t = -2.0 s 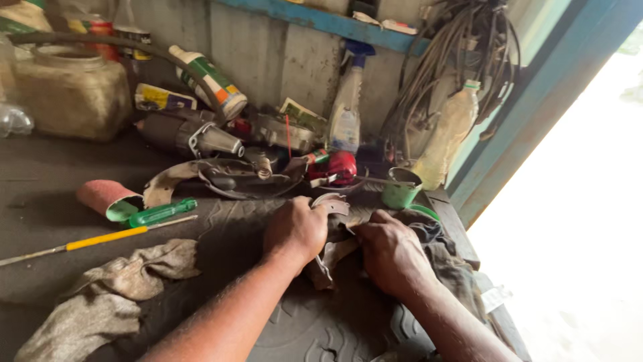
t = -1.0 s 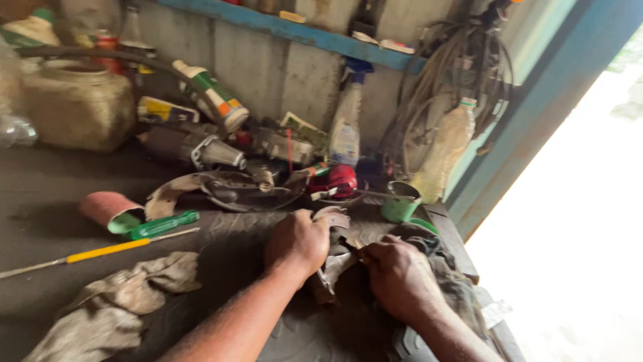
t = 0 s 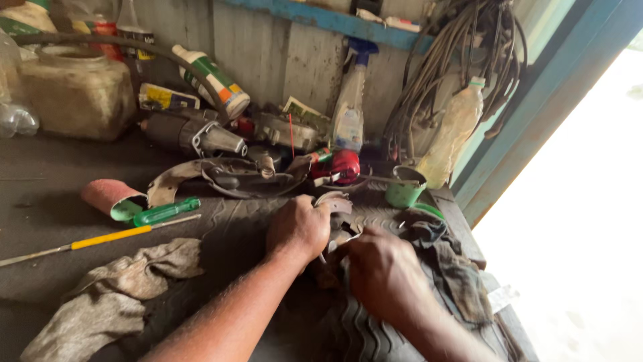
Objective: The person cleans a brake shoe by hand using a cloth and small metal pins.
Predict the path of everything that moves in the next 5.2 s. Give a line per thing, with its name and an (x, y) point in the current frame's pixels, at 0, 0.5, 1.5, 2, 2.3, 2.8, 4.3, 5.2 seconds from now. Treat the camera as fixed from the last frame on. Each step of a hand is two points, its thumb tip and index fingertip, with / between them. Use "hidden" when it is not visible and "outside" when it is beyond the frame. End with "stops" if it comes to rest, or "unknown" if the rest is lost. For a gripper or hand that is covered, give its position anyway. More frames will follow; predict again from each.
curved metal brake shoe with lever: (329, 236) (327, 238) (332, 230) (330, 240) (329, 240) (328, 241) (317, 235) (315, 229)
small folded piece of abrasive cloth: (343, 251) (337, 253) (345, 241) (378, 221) (405, 212) (366, 236) (354, 238) (345, 253)
left hand: (323, 206)/(314, 217) (325, 204)/(314, 213) (327, 201)/(316, 213) (328, 203)/(318, 213) (327, 204)/(317, 214) (324, 203)/(315, 214) (317, 189)/(318, 205) (309, 185)/(304, 200)
right hand: (353, 262)/(349, 261) (356, 255)/(347, 253) (356, 253)/(347, 250) (382, 224)/(385, 225) (407, 213)/(403, 216) (369, 234)/(371, 232) (349, 244)/(346, 239) (363, 255)/(355, 243)

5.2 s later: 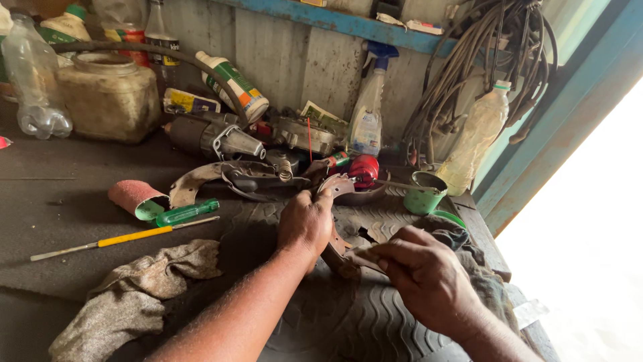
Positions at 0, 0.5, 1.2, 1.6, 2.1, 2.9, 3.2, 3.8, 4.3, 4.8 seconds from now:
small folded piece of abrasive cloth: (364, 258) (361, 260) (363, 259) (365, 260) (351, 263) (346, 251) (345, 249) (370, 263) (422, 227) (386, 250)
right hand: (382, 261)/(374, 249) (370, 267)/(359, 255) (369, 261)/(360, 252) (372, 262)/(361, 252) (359, 266)/(357, 256) (359, 256)/(347, 247) (372, 266)/(352, 251) (387, 276)/(364, 262) (426, 231)/(423, 213) (391, 254)/(388, 243)

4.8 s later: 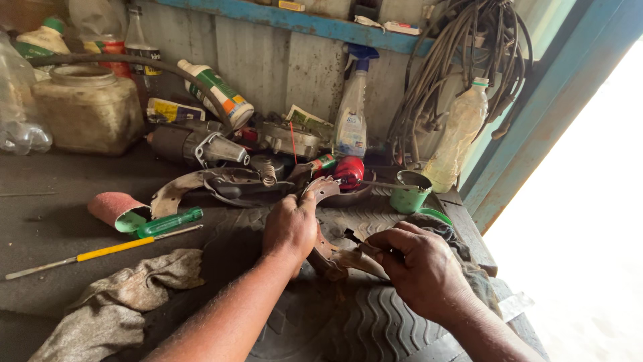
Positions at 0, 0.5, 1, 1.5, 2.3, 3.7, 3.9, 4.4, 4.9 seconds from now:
small folded piece of abrasive cloth: (371, 250) (352, 257) (349, 251) (352, 257) (341, 265) (373, 273) (372, 267) (365, 268) (367, 257)
left hand: (310, 190)/(310, 210) (307, 191)/(301, 204) (313, 194)/(308, 209) (308, 195)/(303, 212) (312, 194)/(304, 209) (303, 190)/(300, 202) (304, 189)/(301, 198) (305, 190)/(300, 202) (308, 190)/(311, 207)
right hand: (376, 254)/(373, 243) (366, 260)/(359, 252) (365, 259)/(353, 248) (365, 262)/(351, 252) (364, 267)/(343, 257) (372, 256)/(365, 236) (369, 250)/(367, 232) (366, 254)/(367, 243) (368, 255)/(365, 244)

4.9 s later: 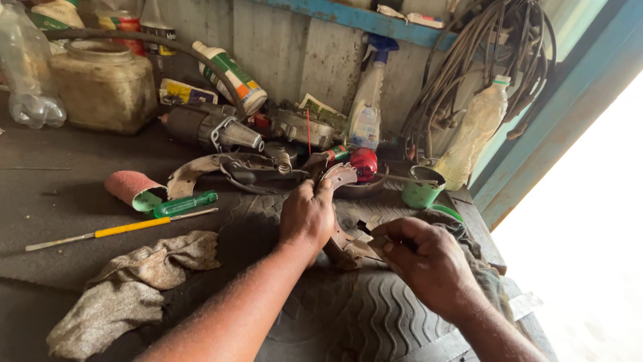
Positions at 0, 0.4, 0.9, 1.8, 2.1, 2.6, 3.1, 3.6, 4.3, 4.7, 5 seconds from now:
small folded piece of abrasive cloth: (383, 248) (359, 258) (354, 261) (351, 248) (349, 252) (366, 259) (355, 254) (385, 249) (344, 248) (347, 249) (344, 244)
left hand: (326, 178)/(327, 195) (329, 179)/(331, 198) (324, 179)/(319, 192) (324, 180)/(318, 193) (323, 181)/(318, 194) (321, 180)/(315, 194) (323, 179)/(319, 194) (323, 177)/(322, 196) (318, 174)/(321, 186) (318, 173)/(328, 187) (320, 173)/(328, 187)
right hand: (385, 247)/(382, 235) (367, 259)/(361, 250) (359, 254)/(362, 246) (357, 247)/(363, 244) (362, 251)/(362, 243) (368, 258)/(362, 250) (363, 256)/(361, 252) (388, 252)/(388, 247) (350, 247)/(345, 241) (352, 246)/(350, 242) (352, 242)/(354, 241)

